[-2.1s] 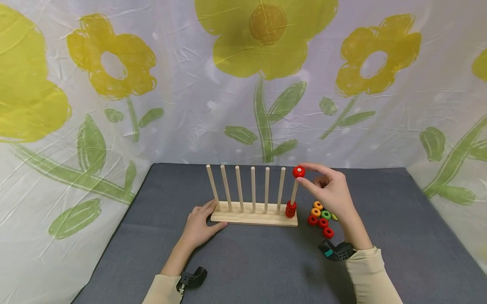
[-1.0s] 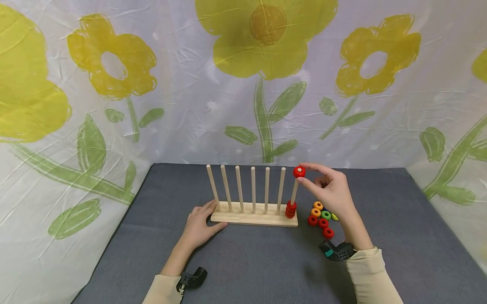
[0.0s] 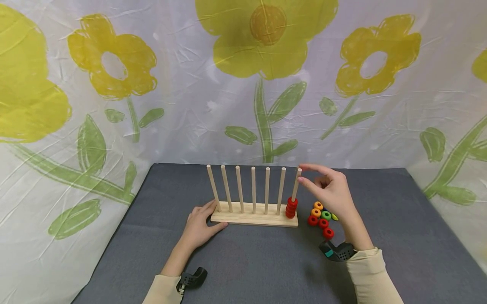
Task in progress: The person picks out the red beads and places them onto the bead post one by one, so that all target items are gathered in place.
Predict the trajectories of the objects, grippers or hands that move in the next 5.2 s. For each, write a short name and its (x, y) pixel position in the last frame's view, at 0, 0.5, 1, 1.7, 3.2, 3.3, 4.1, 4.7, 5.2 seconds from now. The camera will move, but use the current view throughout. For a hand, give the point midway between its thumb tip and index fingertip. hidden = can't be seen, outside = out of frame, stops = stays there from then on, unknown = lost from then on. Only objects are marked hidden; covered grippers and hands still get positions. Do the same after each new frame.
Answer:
right hand: (292, 174) (296, 173) (300, 171) (319, 166) (329, 179) (330, 180) (325, 194) (322, 197) (321, 199)

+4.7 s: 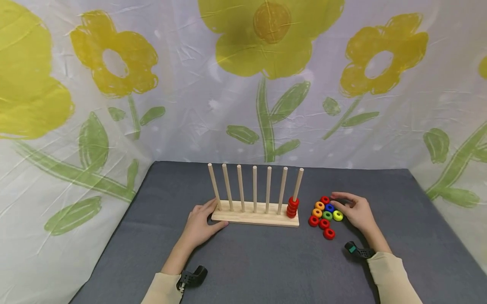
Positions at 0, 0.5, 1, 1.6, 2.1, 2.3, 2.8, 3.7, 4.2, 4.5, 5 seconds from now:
red wooden ring bead: (325, 200) (325, 200) (325, 200) (325, 199) (326, 198) (327, 198) (328, 197) (332, 193) (335, 186) (333, 185) (328, 184)
right hand: (323, 197) (322, 199) (320, 199) (319, 199) (319, 199) (319, 198) (321, 196) (325, 193) (328, 185) (327, 185) (321, 184)

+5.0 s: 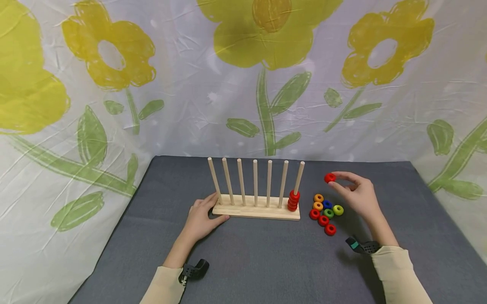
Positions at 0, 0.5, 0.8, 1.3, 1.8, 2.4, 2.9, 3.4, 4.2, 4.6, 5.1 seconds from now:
red wooden ring bead: (330, 177) (322, 180) (319, 180) (316, 180) (315, 180) (315, 181) (317, 179) (317, 179) (316, 176) (315, 173) (315, 169)
right hand: (323, 178) (314, 180) (312, 181) (310, 181) (310, 182) (309, 182) (311, 182) (312, 182) (310, 179) (310, 176) (310, 172)

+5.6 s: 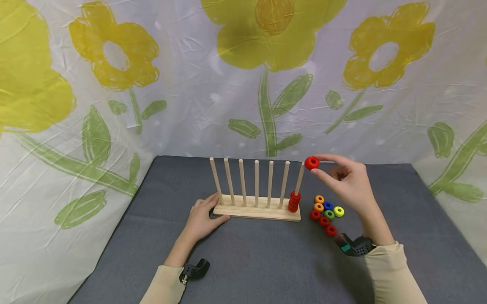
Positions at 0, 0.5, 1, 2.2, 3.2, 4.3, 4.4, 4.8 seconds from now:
red wooden ring bead: (312, 163) (305, 161) (304, 165) (296, 192) stops
right hand: (306, 166) (299, 164) (298, 168) (304, 174) (333, 190) (330, 198) (329, 203) (332, 216)

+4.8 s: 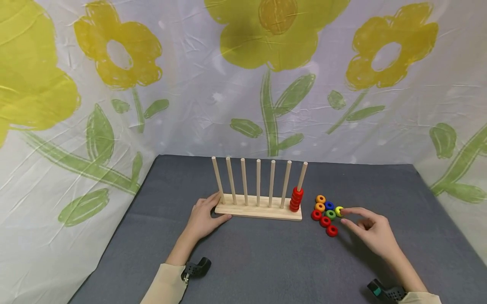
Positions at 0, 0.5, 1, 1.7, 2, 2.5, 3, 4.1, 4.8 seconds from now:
red wooden ring bead: (332, 231) (332, 231) (332, 231) (332, 231) (332, 230) (332, 230) (332, 230) (332, 229) (339, 220)
right hand: (333, 215) (328, 223) (325, 228) (324, 229) (324, 229) (324, 229) (324, 229) (325, 227) (331, 220)

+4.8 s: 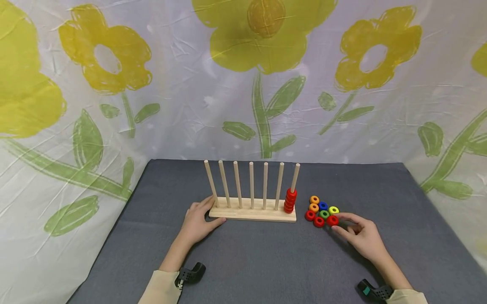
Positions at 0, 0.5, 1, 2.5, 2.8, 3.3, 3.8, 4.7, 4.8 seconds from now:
red wooden ring bead: (333, 220) (331, 220) (329, 218) (313, 194) (311, 190) (309, 181) (309, 172) (303, 159) (302, 159)
right hand: (325, 221) (324, 220) (322, 218) (307, 195) (304, 192) (303, 183) (303, 174) (298, 161) (297, 161)

